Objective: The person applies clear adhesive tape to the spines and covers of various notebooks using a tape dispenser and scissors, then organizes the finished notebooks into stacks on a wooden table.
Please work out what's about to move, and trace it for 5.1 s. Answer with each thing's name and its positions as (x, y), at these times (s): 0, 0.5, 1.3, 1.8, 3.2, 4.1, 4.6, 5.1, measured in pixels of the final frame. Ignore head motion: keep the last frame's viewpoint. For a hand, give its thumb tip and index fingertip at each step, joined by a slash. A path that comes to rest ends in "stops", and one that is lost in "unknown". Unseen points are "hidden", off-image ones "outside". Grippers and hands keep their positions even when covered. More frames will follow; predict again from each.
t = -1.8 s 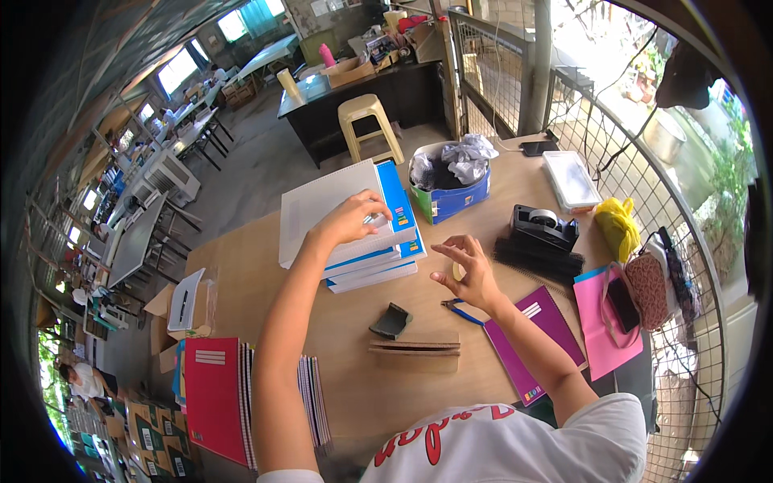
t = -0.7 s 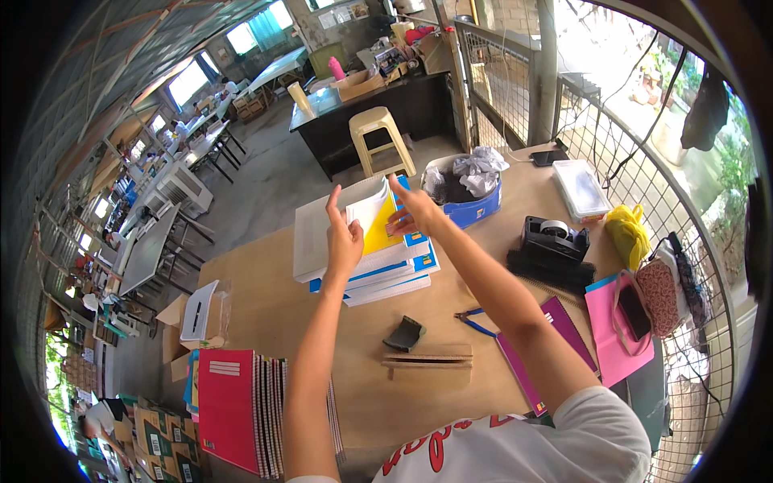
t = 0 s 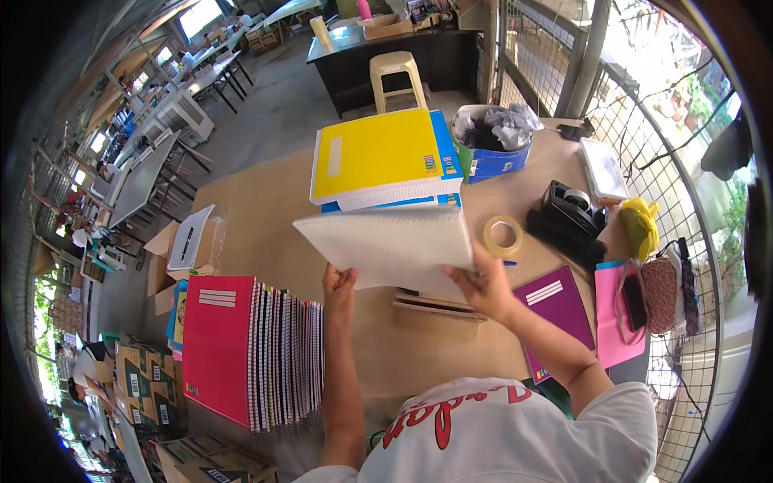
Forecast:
white-covered notebook: (393, 246) (399, 289) (436, 301) (437, 302) (432, 303) stops
dark green curved pad: (423, 274) (423, 274) (423, 274) (423, 274) (423, 274) (423, 274) (457, 259) (518, 296)
black spiral binding coil: hidden hidden hidden hidden (540, 281) (523, 321) (494, 310) (501, 313)
left hand: (354, 268)/(345, 247) (370, 298)/(365, 282) (503, 300)/(500, 285) (500, 299)/(498, 279) (490, 303)/(491, 298) (495, 320)/(497, 315) (495, 313)/(484, 310) (489, 315)/(479, 298)
right hand: (448, 265)/(448, 240) (451, 305)/(451, 290) (552, 240)/(554, 235) (554, 238)/(557, 234) (513, 304)/(509, 294) (486, 269)/(482, 256) (459, 279)/(456, 263) (524, 297)/(499, 290)

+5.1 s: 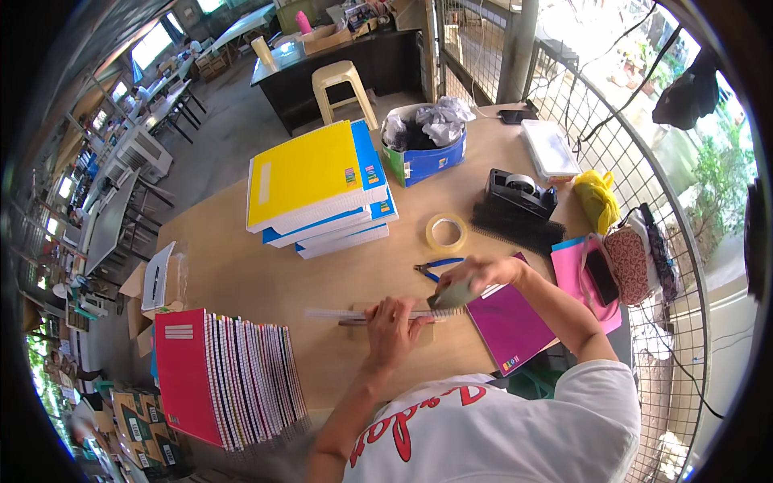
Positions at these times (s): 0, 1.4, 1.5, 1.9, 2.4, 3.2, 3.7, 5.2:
white-covered notebook: (367, 316) (372, 317) (372, 317) (377, 317) (383, 323) (382, 320) (375, 319) (388, 322)
dark green curved pad: (452, 295) (415, 289) (417, 292) (408, 291) (395, 308) (384, 297) (377, 300) (360, 306)
black spiral binding coil: (444, 313) (408, 314) (407, 314) (404, 311) (405, 324) (395, 315) (391, 317) (393, 322)
left hand: (432, 317)/(419, 301) (383, 316)/(357, 312) (376, 316)/(346, 310) (372, 316)/(342, 309) (373, 318)/(341, 306) (376, 319)/(346, 309) (365, 313)/(334, 305) (342, 311)/(332, 307)
right hand: (463, 294)/(441, 290) (424, 303)/(405, 297) (420, 299)/(403, 292) (417, 305)/(400, 294) (413, 302)/(391, 299) (392, 306)/(379, 299) (384, 304)/(373, 301) (370, 302)/(355, 298)

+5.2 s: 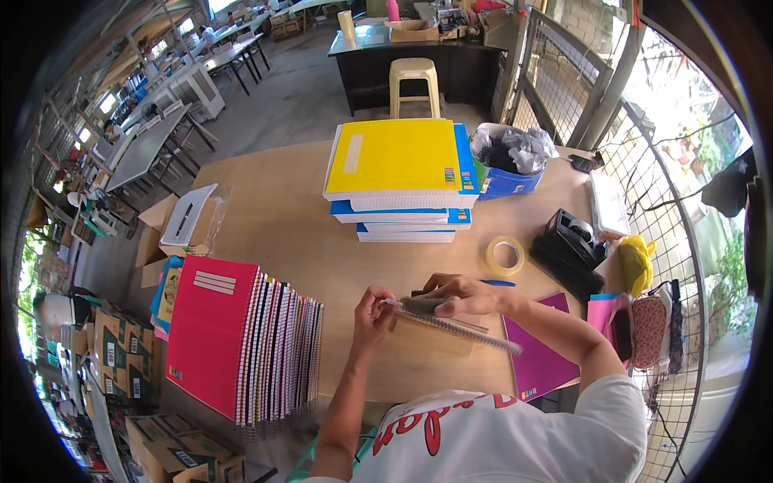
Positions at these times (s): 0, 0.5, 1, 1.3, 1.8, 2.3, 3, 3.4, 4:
white-covered notebook: (449, 328) (450, 328) (455, 321) (455, 319) (470, 317) (480, 322) (201, 295) (213, 327) (209, 333)
dark green curved pad: (423, 305) (409, 298) (473, 295) (454, 306) stops
blue-handled pliers: (496, 284) (496, 284) (496, 284) (488, 259) (433, 269) (492, 280) (244, 186) (212, 245) (432, 252)
black spiral binding coil: (459, 330) (453, 328) (461, 319) (463, 319) (482, 322) (487, 325) (127, 266) (166, 307) (150, 341)
left hand: (398, 305)/(388, 298) (396, 304)/(380, 289) (407, 301)/(398, 295) (408, 300)/(402, 283) (425, 297)/(415, 271) (435, 301)/(419, 277) (118, 319)/(110, 307) (163, 352)/(158, 344) (245, 365)/(219, 346)
right hand: (439, 304)/(419, 296) (422, 306)/(403, 294) (494, 303)/(499, 278) (489, 267)/(487, 246) (446, 285)/(429, 278) (482, 309)/(478, 272) (249, 234)/(249, 184) (231, 274)/(224, 241) (404, 264)/(419, 242)

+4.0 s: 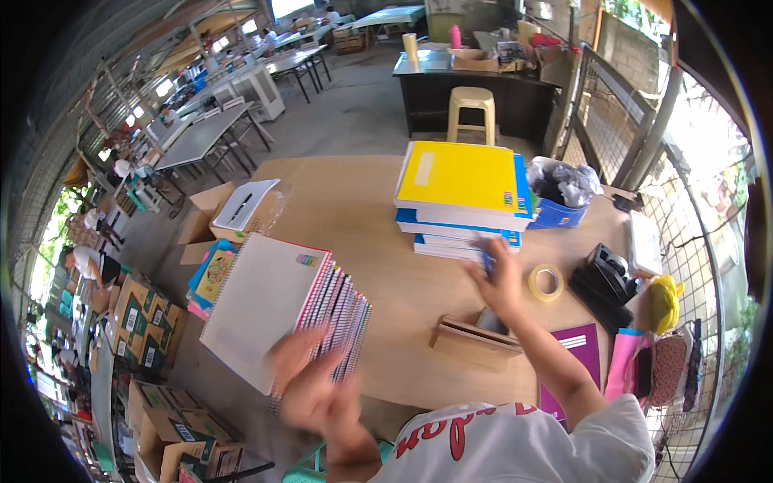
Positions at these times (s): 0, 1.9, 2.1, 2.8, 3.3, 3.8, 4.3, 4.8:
yellow notebook: (458, 176) (494, 205) (458, 269) (424, 312) (467, 329) (463, 324) stops
blue-handled pliers: (488, 262) (540, 309) stops
left hand: (317, 328)/(297, 306) (437, 219)/(419, 195) (419, 288)/(414, 267) (400, 314)/(396, 298) (475, 347)/(462, 318) (539, 337)/(534, 321) (528, 343)/(530, 334) (526, 341)/(528, 337)
right hand: (461, 271)/(477, 254) (556, 217)/(556, 196) (512, 283)/(518, 262) (475, 331)/(480, 320) (499, 353)/(505, 335) (582, 304)/(585, 300) (554, 337)/(550, 327) (544, 339)/(545, 333)

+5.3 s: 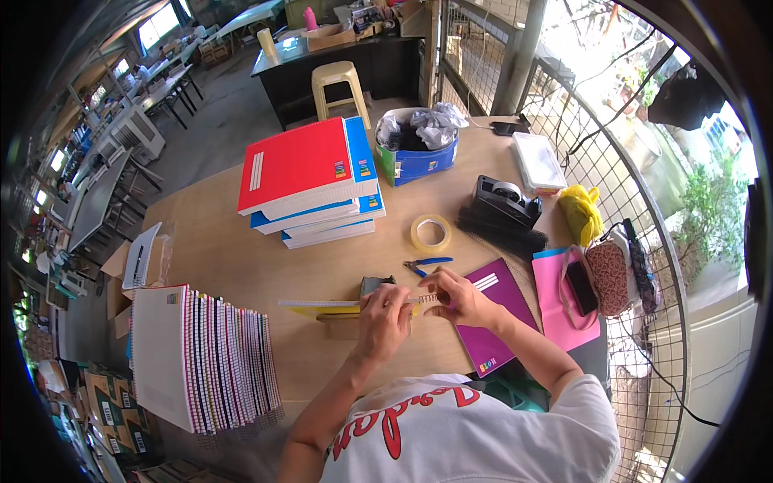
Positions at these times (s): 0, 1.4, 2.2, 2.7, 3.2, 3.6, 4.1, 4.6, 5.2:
yellow notebook: (344, 309) (343, 311) (340, 310) (342, 306) (354, 313) (352, 311) (360, 313) stops
dark green curved pad: (376, 285) (365, 291) (411, 268) (417, 291) (408, 283) (389, 282) (368, 292) (348, 280) (314, 284)
black spiral binding coil: (441, 296) (435, 310) (426, 309) (421, 314) (404, 311) (397, 309) (390, 313) (385, 313) (375, 314)
left hand: (412, 305)/(411, 301) (428, 314)/(420, 309) (408, 313)/(394, 310) (403, 315)/(390, 295) (381, 315)/(366, 299) (359, 311)/(335, 301) (348, 313)/(314, 305) (347, 312)/(316, 303) (346, 311)/(306, 295)
right hand: (432, 307)/(426, 297) (365, 306)/(365, 278) (420, 290)/(396, 275) (427, 303)/(412, 299) (413, 296)/(399, 295) (396, 297)/(382, 291) (377, 290)/(361, 292) (360, 302)/(351, 296) (337, 303)/(329, 297)

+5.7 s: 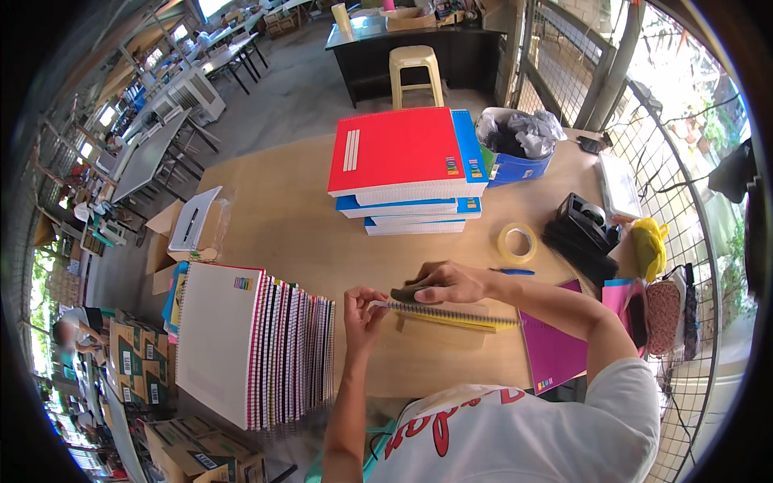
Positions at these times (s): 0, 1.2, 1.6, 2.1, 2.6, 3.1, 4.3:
yellow notebook: (444, 318) (452, 312) (452, 313) (457, 311) (426, 279) (195, 349) (216, 338)
blue-handled pliers: (512, 272) (403, 293) (376, 272) (402, 289) (524, 239) (231, 244) (480, 277)
black spiral binding coil: (453, 315) (455, 305) (455, 307) (461, 303) (500, 255) (230, 353) (250, 344)
left hand: (391, 305)/(369, 289) (392, 297)/(387, 288) (392, 296)/(387, 291) (399, 296)/(393, 290) (382, 304)/(343, 277) (145, 350)/(139, 333) (448, 187)/(466, 166)
right hand: (417, 302)/(406, 292) (419, 285)/(402, 265) (395, 279)/(382, 281) (414, 299)/(422, 283) (476, 264)/(481, 220) (225, 270)/(227, 243) (476, 286)/(481, 260)

